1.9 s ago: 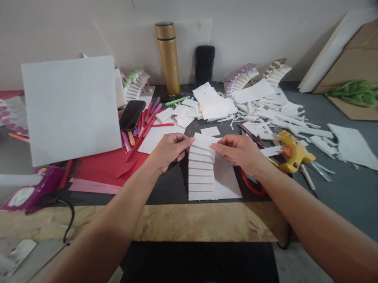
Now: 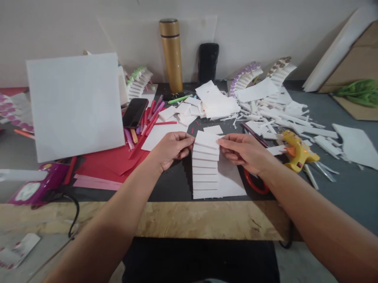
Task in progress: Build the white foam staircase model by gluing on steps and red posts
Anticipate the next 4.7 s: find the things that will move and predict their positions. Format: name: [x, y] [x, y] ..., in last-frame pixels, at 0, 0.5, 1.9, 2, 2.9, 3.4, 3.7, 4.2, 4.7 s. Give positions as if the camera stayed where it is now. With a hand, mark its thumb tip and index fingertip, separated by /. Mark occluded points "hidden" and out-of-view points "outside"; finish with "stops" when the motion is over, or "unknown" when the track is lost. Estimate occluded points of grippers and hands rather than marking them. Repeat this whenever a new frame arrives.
left hand: [196, 139]/[193, 145] [198, 135]/[192, 145] [198, 136]/[191, 147] [198, 138]/[191, 147] [200, 139]/[191, 146] [200, 138]/[191, 147] [199, 138]/[191, 146] [201, 136]/[193, 147] [201, 132]/[191, 146]

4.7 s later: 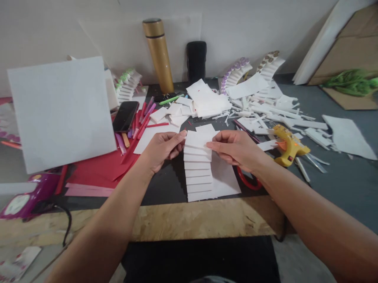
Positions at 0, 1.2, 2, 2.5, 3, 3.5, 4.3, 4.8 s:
yellow hot glue gun: [289, 145] [289, 145] [289, 145] [289, 145] [299, 138] [316, 126] [239, 119] [239, 119]
small white foam step: hidden hidden hidden [180, 106] [185, 115] [180, 115] [194, 129] [195, 130]
left hand: [190, 132]/[181, 147] [157, 113]/[155, 109] [173, 107]/[168, 109] [182, 113]/[180, 96] [179, 120]/[189, 114] [176, 119]/[186, 113] [188, 132]/[199, 129] [189, 133]/[201, 131]
right hand: [204, 144]/[216, 148] [218, 127]/[223, 137] [219, 129]/[223, 137] [223, 127]/[229, 137] unknown

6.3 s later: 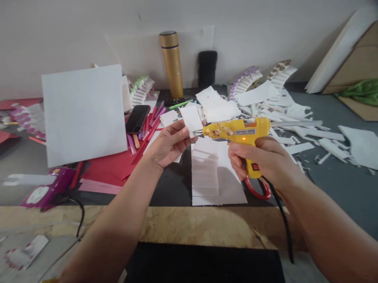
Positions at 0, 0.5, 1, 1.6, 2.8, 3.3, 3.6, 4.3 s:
yellow hot glue gun: [242, 133] [242, 134] [254, 126] [252, 126] [246, 132] [243, 134] stops
small white foam step: [192, 120] [190, 119] [202, 130] [202, 131] [197, 126] [193, 124] [191, 121] [191, 121]
left hand: [192, 130]/[193, 120] [190, 126]/[190, 120] [197, 137]/[205, 132] [197, 139]/[206, 134] [193, 134]/[196, 126] [190, 132]/[191, 124] [190, 128]/[191, 121] [190, 127]/[189, 120]
right hand: [229, 146]/[242, 169] [227, 146]/[240, 168] [239, 135]/[238, 153] [236, 136]/[238, 157] [232, 142]/[239, 165] [230, 146]/[239, 167] stops

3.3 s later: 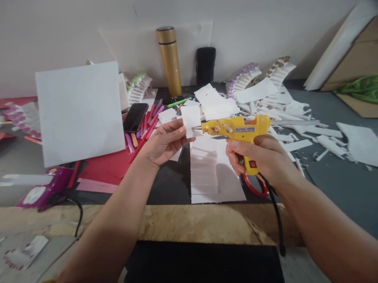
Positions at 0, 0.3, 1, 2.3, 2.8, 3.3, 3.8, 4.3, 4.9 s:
yellow hot glue gun: [241, 130] [239, 132] [240, 131] [264, 126] [308, 153] [300, 155] stops
small white foam step: [191, 121] [189, 118] [189, 118] [185, 114] [192, 117] [199, 122] [211, 138] [215, 131] [209, 136]
left hand: [189, 130]/[189, 122] [188, 126]/[189, 118] [189, 125]/[187, 118] [186, 121]/[185, 114] [190, 124]/[192, 118] [195, 131]/[199, 121] [207, 149]/[218, 134] [195, 130]/[196, 124] [200, 130]/[193, 145]
right hand: [229, 143]/[238, 165] [227, 144]/[238, 167] [228, 143]/[237, 166] [264, 116]/[250, 138] [314, 140]/[303, 161] [302, 145]/[317, 158] [225, 147]/[221, 131] [224, 143]/[227, 132] [218, 147]/[220, 137]

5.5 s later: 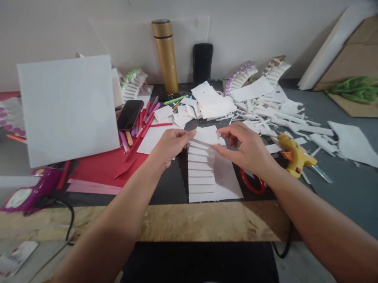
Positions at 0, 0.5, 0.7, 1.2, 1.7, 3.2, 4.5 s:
left hand: [199, 131]/[188, 145] [201, 132]/[189, 145] [201, 132]/[189, 145] [201, 134]/[188, 144] [202, 134]/[190, 144] [195, 129]/[193, 141] [196, 127]/[194, 139]
right hand: [215, 146]/[218, 137] [215, 146]/[218, 137] [214, 146]/[218, 137] [216, 137]/[228, 145] [214, 141]/[222, 144] stops

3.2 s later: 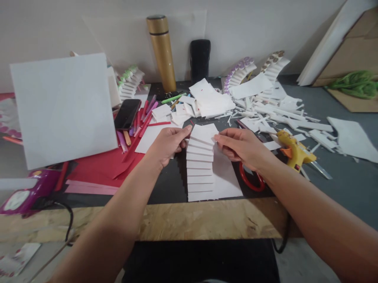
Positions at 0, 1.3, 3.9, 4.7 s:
left hand: [193, 127]/[191, 139] [194, 125]/[192, 138] [185, 120]/[186, 134] [185, 122]/[187, 134]
right hand: [212, 137]/[220, 144] [212, 138]/[221, 144] [210, 175]/[200, 176] [211, 165]/[200, 164]

